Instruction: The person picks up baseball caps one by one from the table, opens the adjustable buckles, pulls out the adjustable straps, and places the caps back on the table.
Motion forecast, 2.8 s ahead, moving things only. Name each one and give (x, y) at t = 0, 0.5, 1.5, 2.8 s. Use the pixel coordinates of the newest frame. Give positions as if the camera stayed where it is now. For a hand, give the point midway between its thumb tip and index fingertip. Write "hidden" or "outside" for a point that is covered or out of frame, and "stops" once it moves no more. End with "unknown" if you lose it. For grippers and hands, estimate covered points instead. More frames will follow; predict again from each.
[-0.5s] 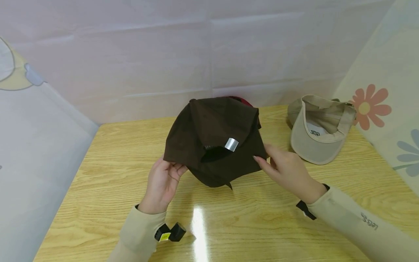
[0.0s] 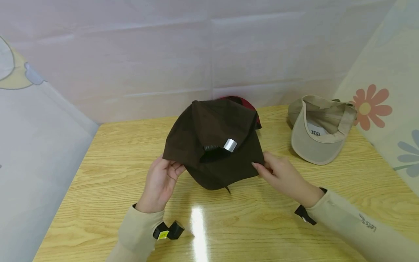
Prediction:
dark brown baseball cap: (214, 143) (216, 146) (217, 142) (185, 144)
left hand: (180, 147) (182, 148) (209, 174) (181, 171)
right hand: (262, 169) (256, 169) (258, 169) (252, 165)

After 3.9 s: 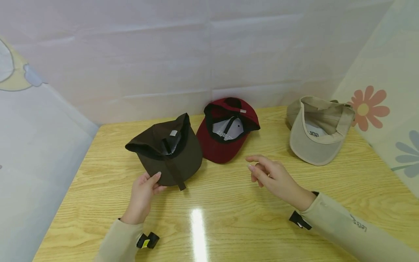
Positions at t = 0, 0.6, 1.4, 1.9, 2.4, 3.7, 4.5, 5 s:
dark red baseball cap: (227, 130) (227, 130) (227, 130) (227, 130) (227, 130) (231, 133) (231, 138) (227, 142)
left hand: (165, 173) (157, 169) (144, 162) (134, 155) (148, 157) (171, 158) (192, 162) (209, 166)
right hand: (252, 166) (251, 166) (251, 160) (250, 156) (245, 154) (257, 149) (263, 157) (261, 163)

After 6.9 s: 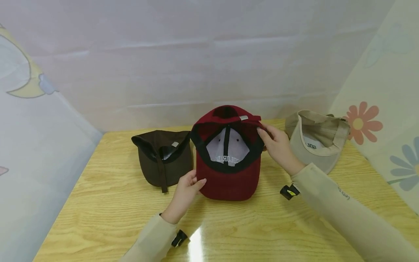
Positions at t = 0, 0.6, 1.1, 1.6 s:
dark red baseball cap: (228, 151) (230, 153) (234, 154) (237, 155)
left hand: (211, 178) (213, 179) (210, 176) (215, 152)

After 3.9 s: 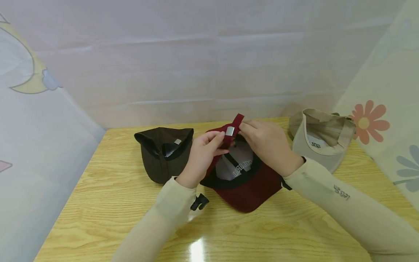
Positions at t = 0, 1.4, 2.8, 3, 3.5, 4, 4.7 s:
dark red baseball cap: (240, 165) (241, 175) (245, 172) stops

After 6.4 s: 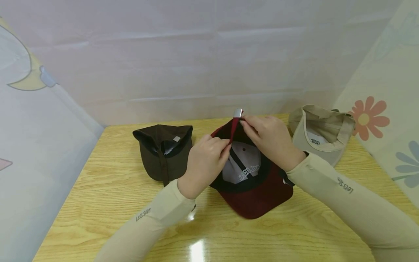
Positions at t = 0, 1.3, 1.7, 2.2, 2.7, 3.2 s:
dark red baseball cap: (246, 167) (244, 162) (244, 161) (244, 161) (243, 162) (233, 154)
left hand: (234, 144) (218, 150) (209, 153) (210, 155) (211, 154) (208, 145)
right hand: (248, 123) (253, 116) (255, 115) (255, 116) (253, 122) (254, 133)

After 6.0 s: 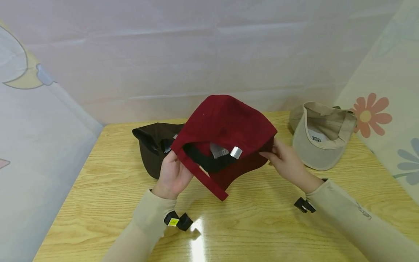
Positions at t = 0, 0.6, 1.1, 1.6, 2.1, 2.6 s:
dark red baseball cap: (226, 142) (235, 134) (240, 130) (238, 134) (238, 138) (239, 139)
right hand: (266, 149) (275, 149) (278, 150) (272, 147) (269, 147) (268, 145)

